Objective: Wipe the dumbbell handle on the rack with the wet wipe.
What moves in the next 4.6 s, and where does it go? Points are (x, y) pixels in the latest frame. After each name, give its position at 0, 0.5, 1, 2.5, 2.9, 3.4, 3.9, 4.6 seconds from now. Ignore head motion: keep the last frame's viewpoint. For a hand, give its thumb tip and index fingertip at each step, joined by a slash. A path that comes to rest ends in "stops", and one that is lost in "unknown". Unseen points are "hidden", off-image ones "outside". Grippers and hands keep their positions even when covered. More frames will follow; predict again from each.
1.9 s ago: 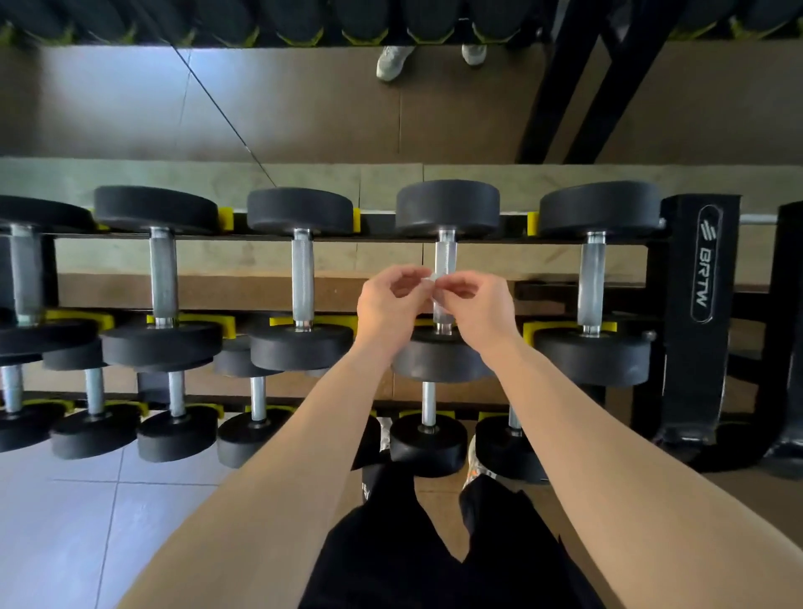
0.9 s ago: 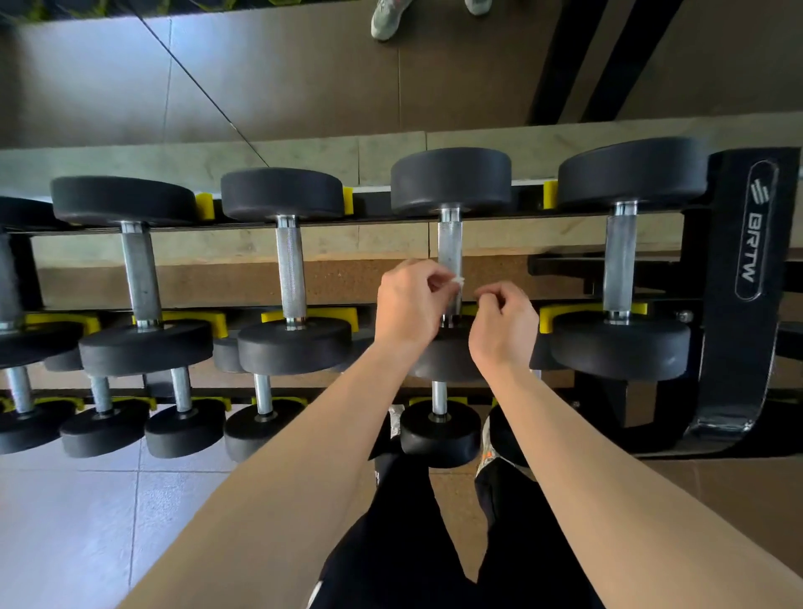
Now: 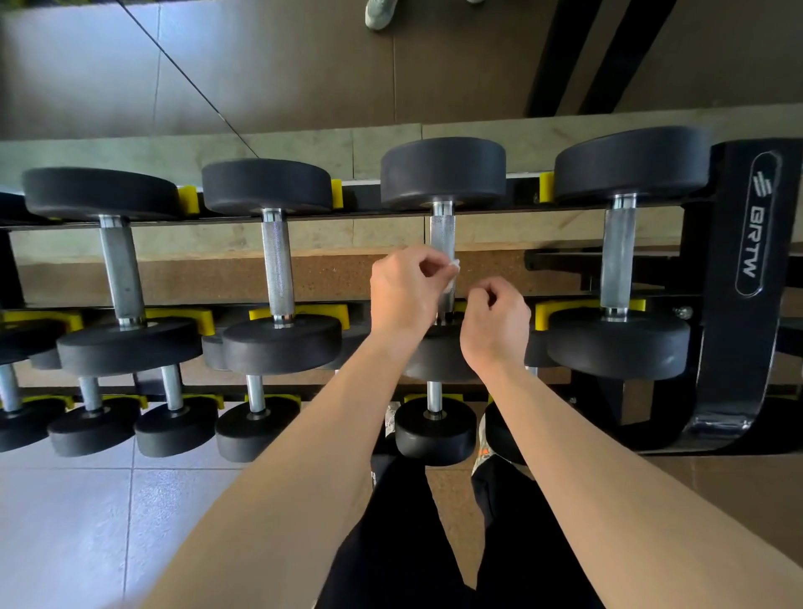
small white wet wipe: (453, 265) (434, 230) (427, 265) (448, 259) (446, 254) (449, 277) (448, 223) (445, 272)
left hand: (452, 267)/(446, 262) (434, 220)/(428, 215) (425, 248)/(421, 242) (443, 265)/(442, 253) (443, 255)/(439, 247) (446, 286)/(442, 275) (410, 271)/(411, 259) (409, 272)/(419, 268)
right hand: (480, 289)/(467, 299) (481, 290)/(465, 299) (481, 288)/(465, 298) (480, 289)/(465, 298) (479, 289)/(464, 299) (457, 282)/(450, 275) (452, 229)/(450, 217) (448, 280)/(444, 271)

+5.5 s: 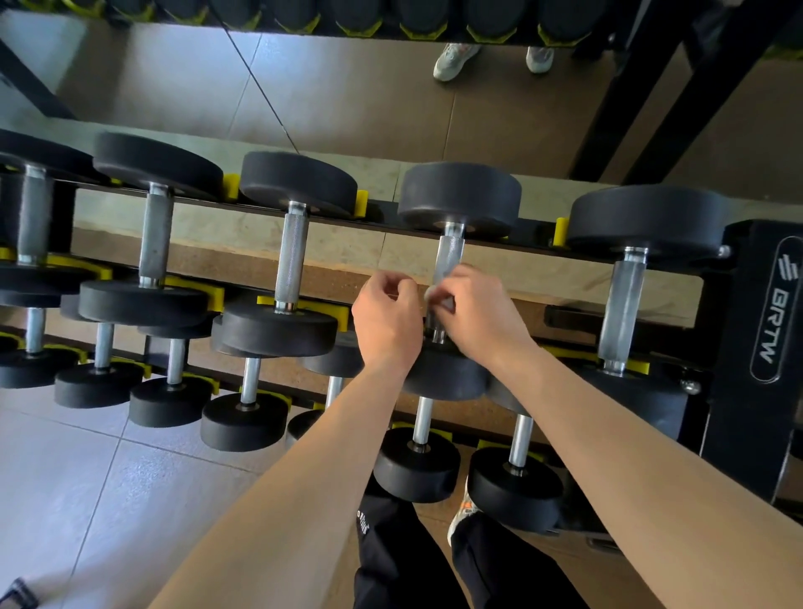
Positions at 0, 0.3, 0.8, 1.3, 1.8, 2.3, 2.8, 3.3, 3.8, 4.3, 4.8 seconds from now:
small white wet wipe: (430, 295) (438, 264) (456, 251) (464, 267) (457, 262) (448, 303) (451, 316) (455, 300) (432, 267) (430, 298) (378, 308)
left hand: (404, 282)/(412, 278) (404, 281)/(414, 278) (406, 282)/(416, 277) (404, 281)/(412, 276) (404, 282)/(415, 279) (404, 282)/(417, 278) (404, 281)/(412, 277) (413, 286)/(421, 279) (425, 264)/(427, 252) (421, 286)/(424, 278) (374, 298)/(373, 283)
right hand: (433, 301)/(429, 293) (437, 275)/(436, 268) (459, 257)/(459, 246) (465, 268)/(467, 264) (463, 263)/(463, 257) (448, 307)/(451, 307) (448, 320)/(451, 318) (452, 307)/(454, 303) (472, 308)/(459, 296) (478, 314)/(463, 314) (453, 305)/(444, 309)

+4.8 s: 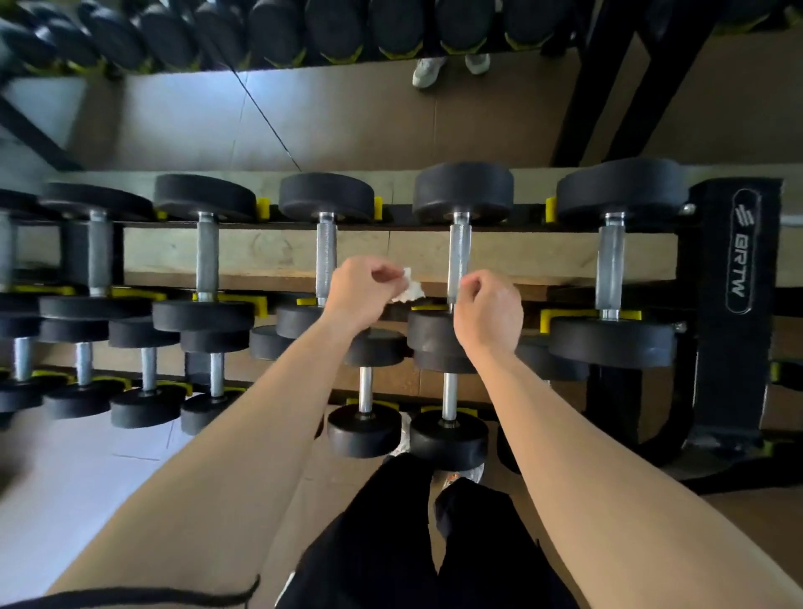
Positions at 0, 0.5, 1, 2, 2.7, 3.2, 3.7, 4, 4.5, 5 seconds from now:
small white wet wipe: (409, 289) (293, 299) (307, 287) (316, 252) (322, 243) (317, 264) (320, 272) (316, 268) (323, 261) (326, 282)
left hand: (405, 280)/(402, 269) (283, 291)/(281, 284) (300, 279)/(301, 272) (311, 248)/(314, 243) (311, 240)/(315, 236) (308, 257)/(310, 253) (310, 268)/(312, 264) (309, 260)/(312, 255) (316, 265)/(318, 259) (317, 283)/(322, 279)
right hand: (470, 278)/(462, 283) (336, 298)/(336, 302) (334, 276)/(333, 275) (330, 277)/(324, 282) (327, 275)/(323, 282) (351, 283)/(344, 282) (355, 285)/(347, 285) (353, 284)/(345, 287) (350, 285)/(342, 288) (348, 283)/(338, 287)

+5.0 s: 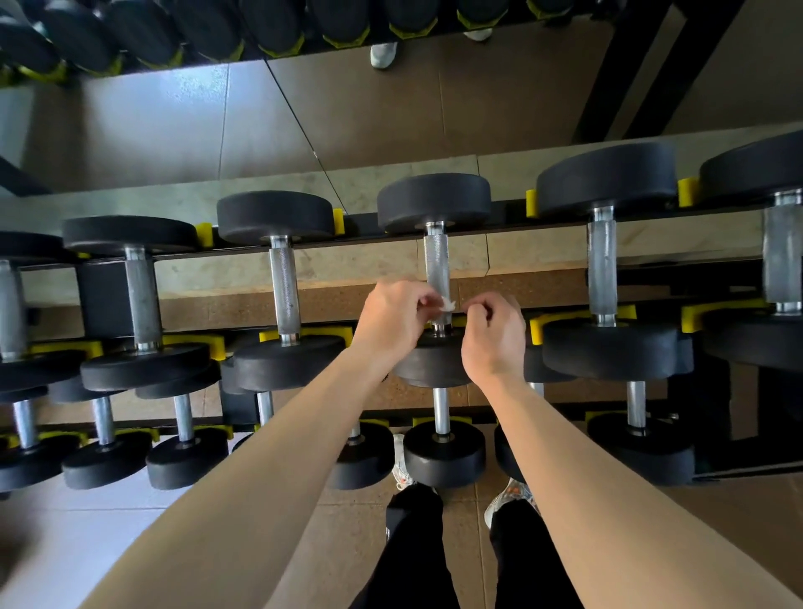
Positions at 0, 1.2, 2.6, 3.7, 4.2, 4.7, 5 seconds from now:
small white wet wipe: (447, 305) (436, 255) (442, 282) (452, 267) (453, 295) (450, 281) (442, 301)
left hand: (436, 307)/(440, 302) (401, 294)/(411, 287) (402, 293)/(413, 288) (402, 294)/(415, 290) (402, 296)/(414, 292) (402, 296)/(415, 291) (426, 293)/(434, 281)
right hand: (478, 304)/(465, 310) (444, 263)/(439, 255) (441, 280)/(444, 280) (452, 266)/(449, 255) (452, 287)/(450, 281) (450, 272)/(449, 268) (443, 293)/(443, 286)

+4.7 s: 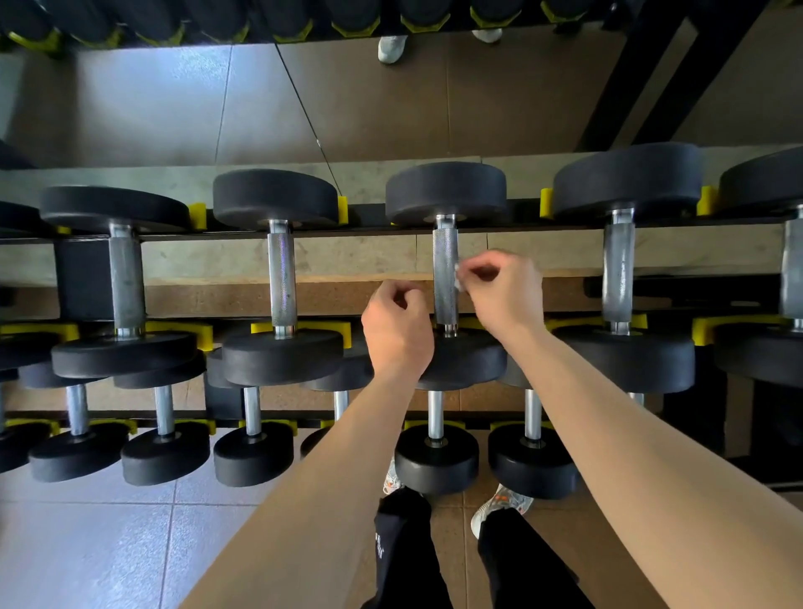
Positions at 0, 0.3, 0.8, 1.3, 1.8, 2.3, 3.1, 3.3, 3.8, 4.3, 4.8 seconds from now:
small white wet wipe: (459, 279) (451, 299) (429, 248) (438, 284) (437, 309) (441, 309) (455, 283) (455, 316) (468, 256) (454, 247) (452, 281)
left hand: (408, 291)/(422, 287) (434, 290)/(443, 277) (413, 246)/(420, 233) (435, 290)/(432, 284) (432, 313)/(431, 308) (435, 303)/(434, 300) (443, 272)/(442, 266) (446, 315)/(444, 312) (413, 283)/(414, 274) (409, 287)/(415, 280) (408, 288)/(418, 282)
right hand: (460, 269)/(459, 265) (452, 290)/(453, 283) (485, 289)/(476, 283) (483, 289)/(472, 287) (482, 291)/(471, 289) (482, 291)/(471, 291) (484, 289)/(471, 293) (482, 291)/(471, 290) (478, 255)/(474, 242) (448, 251)/(454, 233) (448, 273)/(453, 272)

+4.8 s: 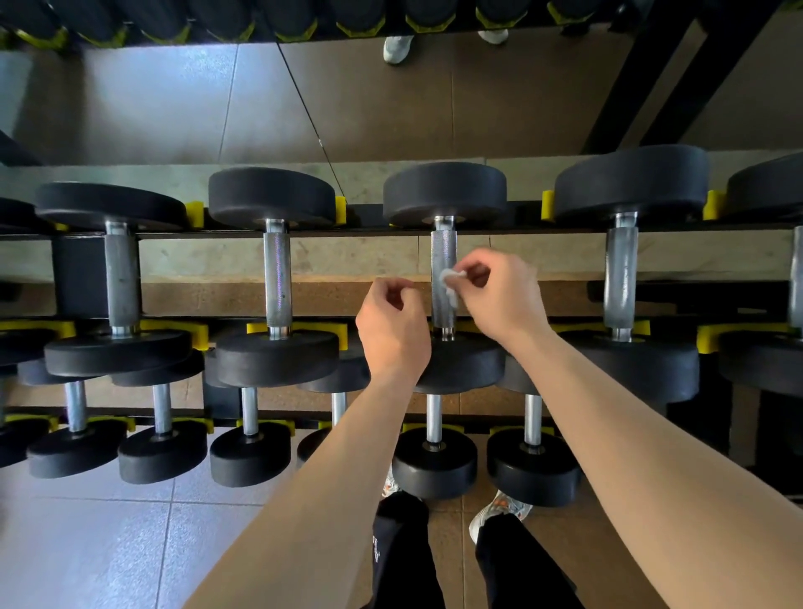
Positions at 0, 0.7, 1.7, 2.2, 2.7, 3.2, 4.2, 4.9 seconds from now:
small white wet wipe: (449, 284) (433, 300) (264, 381) (211, 305) (263, 268) (264, 251) (263, 247) (270, 307)
left hand: (405, 290)/(414, 285) (403, 293)/(412, 288) (237, 375)/(241, 359) (200, 295)/(202, 283) (254, 262)/(250, 247) (261, 243)/(260, 238) (257, 238)/(259, 231) (269, 308)/(265, 310)
right hand: (445, 276)/(451, 274) (434, 302)/(435, 294) (274, 370)/(281, 358) (274, 305)/(274, 295) (302, 296)/(292, 292) (302, 300)/(288, 298) (301, 300)/(285, 304) (299, 298)/(285, 304)

